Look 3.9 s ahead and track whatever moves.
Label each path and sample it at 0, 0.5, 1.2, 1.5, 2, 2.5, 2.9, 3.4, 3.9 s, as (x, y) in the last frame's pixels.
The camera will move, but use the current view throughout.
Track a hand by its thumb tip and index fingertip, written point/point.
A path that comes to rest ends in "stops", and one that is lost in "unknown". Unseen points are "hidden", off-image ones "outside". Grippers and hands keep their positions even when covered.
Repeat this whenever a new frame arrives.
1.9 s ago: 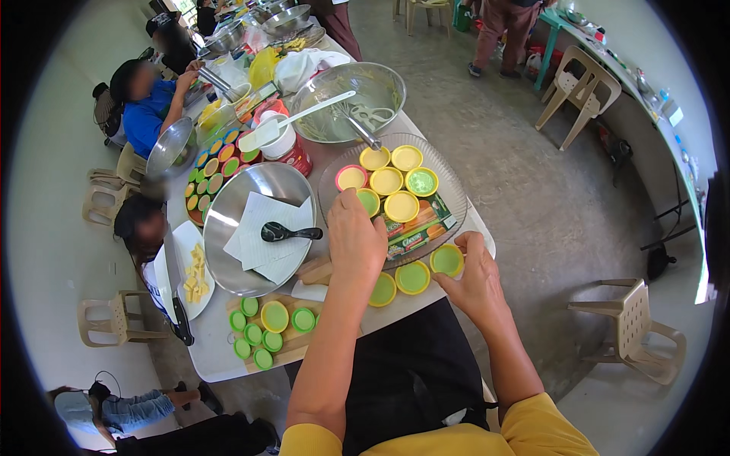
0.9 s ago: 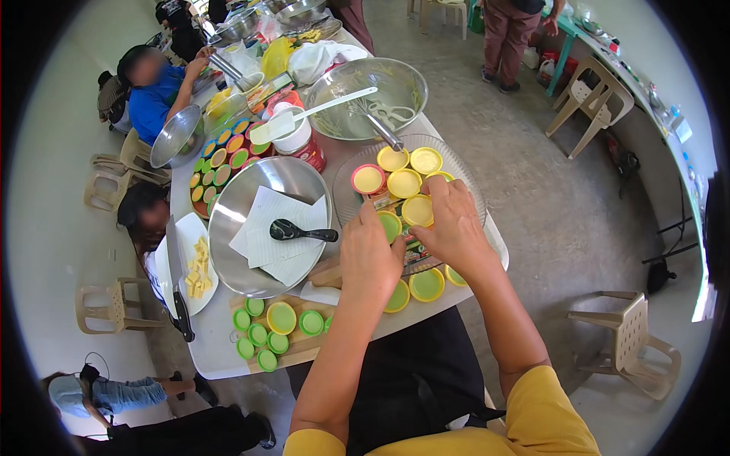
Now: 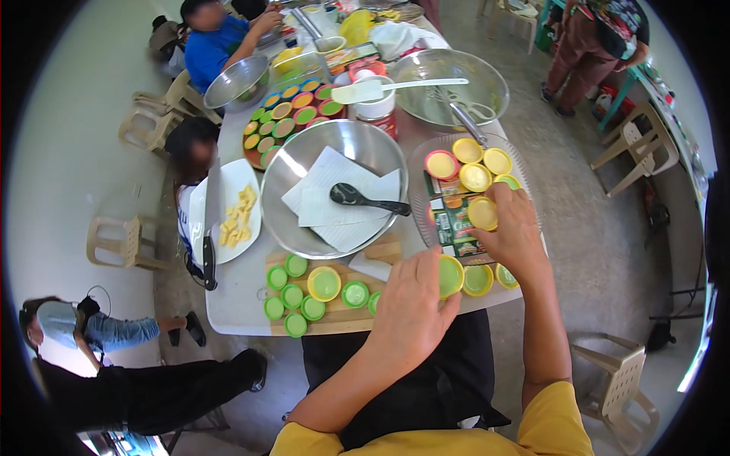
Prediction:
yellow cup of green batter: (444, 275) (407, 309) (393, 324) (381, 328) (299, 336) (248, 323) (254, 313) stops
yellow cup of yellow batter: (484, 213) (498, 225) (539, 260) (534, 258) (533, 265) stops
left hand: (454, 293)/(439, 248) (419, 333)/(399, 293) (417, 349)/(395, 312) (398, 350)/(377, 318) (293, 360)/(260, 337) (240, 338)/(215, 322) (245, 328)/(219, 312) (254, 322)/(224, 302) (243, 325)/(209, 302)
right hand: (481, 228)/(492, 197) (499, 240)/(514, 207) (538, 276)/(553, 248) (534, 277)/(548, 246) (542, 301)/(558, 272) (508, 313)/(521, 279) (494, 315)/(508, 279) (497, 226)/(516, 185) (500, 204)/(523, 163)

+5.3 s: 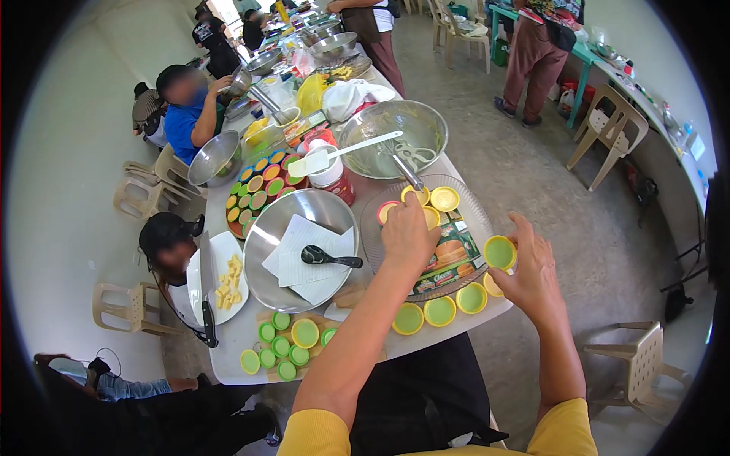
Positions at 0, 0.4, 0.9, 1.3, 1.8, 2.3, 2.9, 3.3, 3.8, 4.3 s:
yellow cup of green batter: (500, 252) (494, 254) (493, 264) (502, 260) (375, 245) (298, 237) (299, 242) (302, 242) (301, 241) (273, 278)
yellow cup of yellow batter: (427, 217) (425, 220) (430, 233) (429, 257) (290, 274) (273, 265) (273, 264) (275, 265) (265, 263) (202, 338)
left hand: (435, 232)/(412, 199) (433, 234)/(409, 202) (435, 248)/(416, 226) (427, 279)/(404, 242) (288, 292)/(258, 255) (268, 279)/(248, 247) (269, 277)/(251, 248) (272, 277)/(253, 247) (260, 277)/(239, 246) (203, 348)/(176, 322)
right hand: (497, 267)/(513, 216) (493, 269)/(507, 219) (489, 284)/(503, 229) (493, 286)/(502, 225) (351, 278)/(333, 217) (281, 252)/(265, 217) (283, 255)/(270, 223) (286, 253)/(270, 223) (280, 254)/(267, 225) (240, 301)/(215, 269)

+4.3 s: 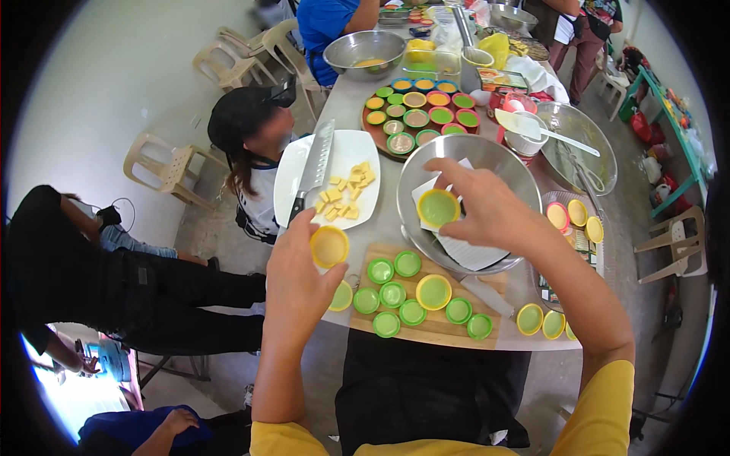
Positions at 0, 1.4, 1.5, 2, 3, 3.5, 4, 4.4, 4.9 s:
yellow cup of green batter: (438, 207) (346, 258) stops
yellow cup of yellow batter: (328, 246) (305, 280) (307, 280) (312, 274) stops
yellow cup of yellow batter: (594, 229) (594, 229) (594, 229) (594, 229) (588, 225) (598, 253) (608, 274) (606, 280) (607, 293)
pink cup of yellow batter: (557, 217) (557, 217) (557, 217) (557, 217) (557, 217) (564, 216) (565, 217) (532, 239) (462, 279)
left hand: (338, 264)/(313, 211) (305, 299)/(283, 270) (308, 298)/(283, 268) (303, 297)/(291, 267) (575, 290)/(592, 251) (592, 236)/(593, 211) (589, 231)/(590, 210) (590, 235)/(588, 220) (570, 302)/(581, 274)
right hand: (448, 227)/(434, 170) (342, 284)/(322, 252) (347, 303)/(325, 270) (621, 267)/(628, 240) (600, 243)/(616, 214) (616, 275)/(634, 241) (626, 293)/(646, 259) (622, 300)/(642, 262) (610, 323)/(635, 275)

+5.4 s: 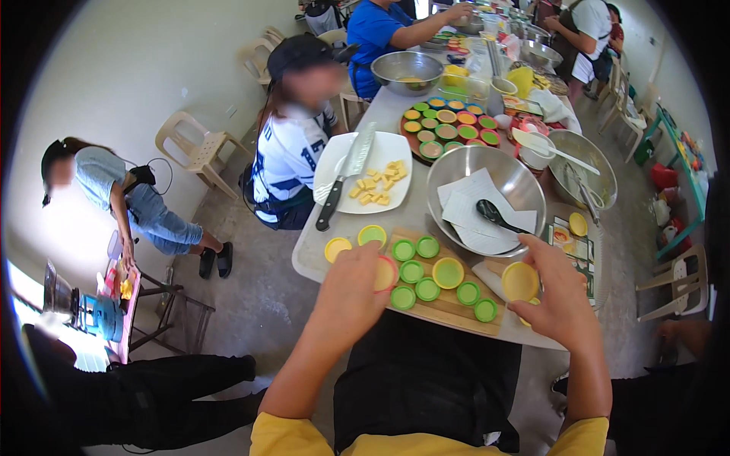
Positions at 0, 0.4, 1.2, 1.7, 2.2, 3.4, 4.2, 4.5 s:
yellow cup of yellow batter: (520, 282) (395, 262) (415, 261) (496, 306) (511, 321) (512, 322) (525, 331) (529, 334)
pink cup of yellow batter: (382, 272) (302, 261) (312, 247) (318, 242) stops
small green cup of batter: (485, 310) (485, 310) (485, 310) (485, 310) (485, 310) (494, 288) hidden hidden
small green cup of batter: (468, 293) (468, 293) (468, 293) (468, 293) (468, 293) (469, 275) stops
white-handled knife: (490, 278) (490, 278) (490, 278) (490, 278) (490, 278) (490, 278) (486, 262) (486, 262)
left hand: (386, 288)/(380, 246) (301, 272)/(286, 242) (315, 253)/(299, 228) (316, 254)/(300, 232) (477, 308)/(466, 297) (494, 297)/(488, 291) (518, 291)/(524, 278) (522, 285)/(523, 284)
right hand: (519, 305)/(525, 240) (389, 282)/(382, 227) (409, 279)/(407, 225) (486, 323)/(503, 273) (502, 335)/(527, 289) (505, 335)/(529, 290) (518, 345)/(544, 299) (522, 347)/(549, 301)

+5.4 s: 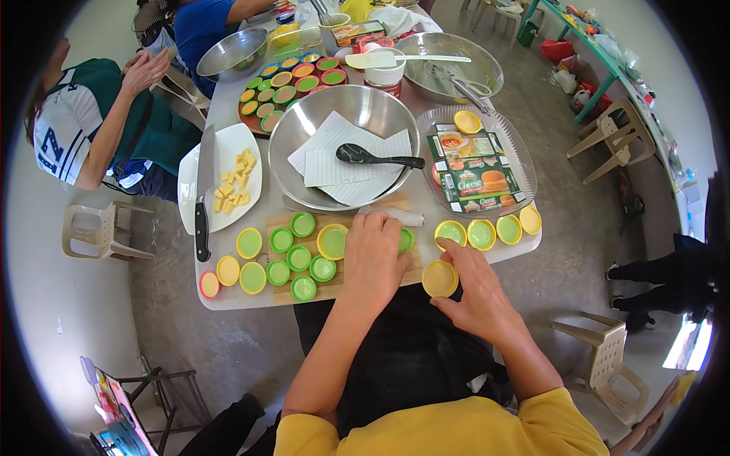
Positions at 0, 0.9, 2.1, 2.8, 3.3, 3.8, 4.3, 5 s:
yellow cup of yellow batter: (440, 278) (385, 265) stops
yellow cup of yellow batter: (468, 121) (468, 121) (471, 126) (559, 209) (565, 226) (562, 237) stops
flattened green cheese box: (474, 168) (474, 168) (474, 168) (474, 168) (474, 168) (474, 168) (477, 167) (491, 150)
left hand: (403, 256)/(397, 228) (368, 290)/(356, 273) (353, 313)/(340, 295) (477, 194)/(469, 177) (482, 193)/(478, 179) (482, 192)/(487, 184) (480, 200)/(474, 188) (513, 167)/(517, 163)
right hand: (438, 301)/(442, 242) (384, 284)/(376, 234) (462, 130)/(482, 110) (563, 219)/(587, 188) (571, 234)/(594, 207) (565, 246)/(590, 217) (560, 247)/(587, 213) (566, 250)/(591, 220)

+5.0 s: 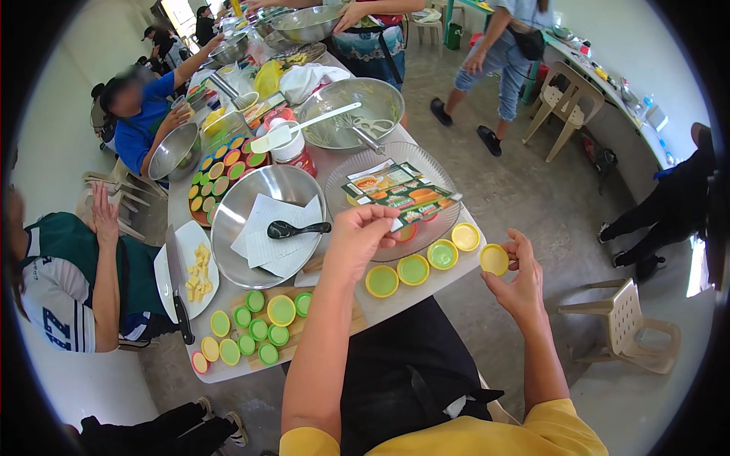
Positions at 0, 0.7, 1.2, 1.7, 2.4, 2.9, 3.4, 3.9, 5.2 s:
yellow cup of yellow batter: (494, 260) (472, 268) (446, 276) (439, 262) (445, 249) (451, 220) (442, 221) (407, 235) (409, 217)
flattened green cheese box: (400, 192) (406, 169) (405, 170) (405, 171) stops
left hand: (390, 220)/(396, 213) (381, 178)/(385, 170) (377, 179)/(381, 170) (375, 179)/(379, 171) (373, 179)/(378, 171) (374, 178)/(380, 170) (371, 179)/(375, 171) (368, 179)/(373, 171) (363, 183)/(370, 177)
right hand: (487, 274)/(509, 232) (468, 287)/(480, 233) (444, 295)/(448, 235) (436, 282)/(446, 220) (441, 266)/(455, 209) (445, 236)/(461, 186) (436, 236)/(452, 189) (403, 252)/(414, 200) (406, 233)/(415, 185)

